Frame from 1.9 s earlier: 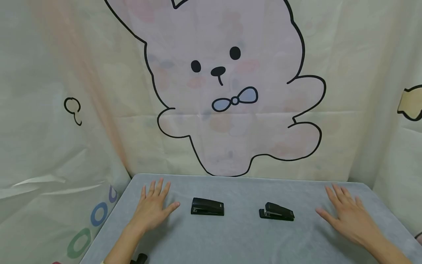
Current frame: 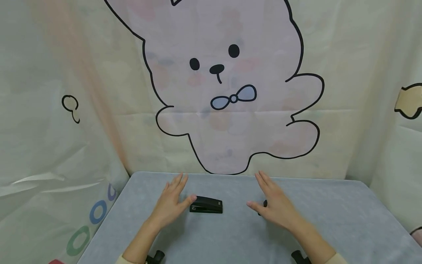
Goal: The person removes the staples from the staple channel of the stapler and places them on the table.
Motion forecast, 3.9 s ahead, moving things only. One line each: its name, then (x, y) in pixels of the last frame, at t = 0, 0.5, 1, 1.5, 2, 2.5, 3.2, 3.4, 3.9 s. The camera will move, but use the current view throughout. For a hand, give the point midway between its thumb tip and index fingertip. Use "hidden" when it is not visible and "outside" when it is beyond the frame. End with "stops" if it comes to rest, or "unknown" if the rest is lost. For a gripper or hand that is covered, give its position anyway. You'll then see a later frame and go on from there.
black stapler: (206, 205) (206, 205) (206, 205) (206, 205) (206, 204) (209, 205) (218, 214) (222, 219) (231, 232)
left hand: (194, 187) (197, 190) (199, 198) (199, 202) (200, 204) (201, 204) (210, 214) (214, 219) (222, 234)
right hand: (255, 188) (238, 192) (226, 199) (221, 207) (222, 208) (225, 209) (235, 219) (239, 224) (250, 239)

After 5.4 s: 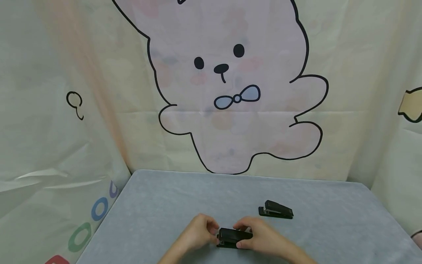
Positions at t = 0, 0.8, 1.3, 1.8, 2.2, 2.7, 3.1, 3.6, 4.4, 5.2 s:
black stapler: (236, 238) (235, 237) (236, 236) (237, 237) (240, 238) (242, 238) (244, 239) (248, 239) (255, 241) (256, 242)
right hand: (237, 240) (229, 242) (231, 239) (236, 236) (241, 234) (249, 232) (252, 229) (263, 231) (282, 237) (289, 245)

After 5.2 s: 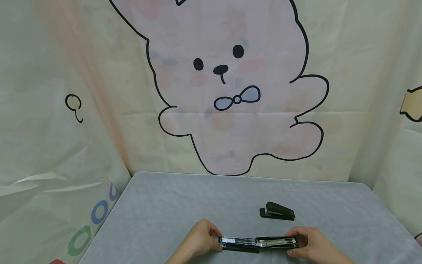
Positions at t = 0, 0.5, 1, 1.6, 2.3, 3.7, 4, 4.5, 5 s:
silver strip of staples: (228, 240) (228, 240) (228, 240) (228, 240) (228, 240) (226, 240) (226, 239) (238, 236) (263, 230)
right hand: (291, 247) (291, 247) (293, 231) (266, 232) (243, 247) (232, 242) (232, 242) (246, 238) (273, 233)

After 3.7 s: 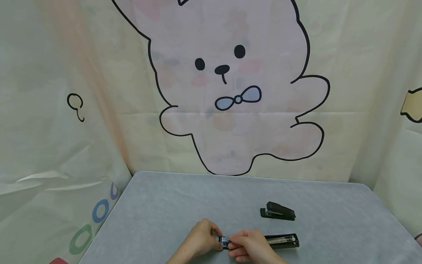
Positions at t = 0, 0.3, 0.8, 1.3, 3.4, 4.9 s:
silver strip of staples: (227, 240) (226, 239) (238, 236) (264, 230) hidden (322, 249)
right hand: (232, 242) (232, 242) (247, 238) (273, 233) unknown

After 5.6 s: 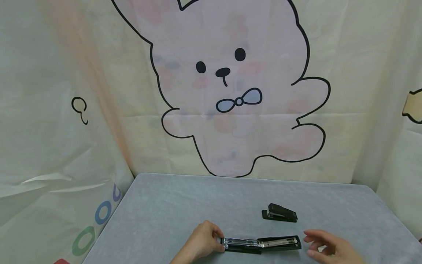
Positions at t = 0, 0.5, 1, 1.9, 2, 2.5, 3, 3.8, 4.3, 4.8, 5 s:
black stapler: (260, 245) (260, 245) (260, 245) (258, 243) (257, 242) (247, 236) (233, 230) (212, 219) (203, 217) (199, 217) (198, 217)
left hand: (227, 249) (226, 249) (227, 251) (225, 249) (224, 248) (216, 239) (204, 231) (184, 223) (175, 220) (172, 220) (172, 220)
right hand: (310, 241) (300, 242) (297, 242) (294, 241) (293, 240) (280, 235) (263, 228) (238, 218) (227, 216) (221, 217) (222, 216)

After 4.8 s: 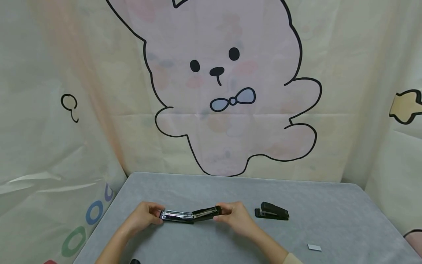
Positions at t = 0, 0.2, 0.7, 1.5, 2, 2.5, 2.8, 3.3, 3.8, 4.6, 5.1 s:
left hand: (165, 219) (165, 219) (165, 221) (163, 210) (176, 208) (200, 205) (215, 206) (236, 209) (258, 209) (266, 207) (270, 209)
right hand: (214, 216) (215, 215) (218, 216) (230, 212) (247, 212) (268, 214) (281, 215) (293, 214) (295, 212) (291, 214) (289, 215)

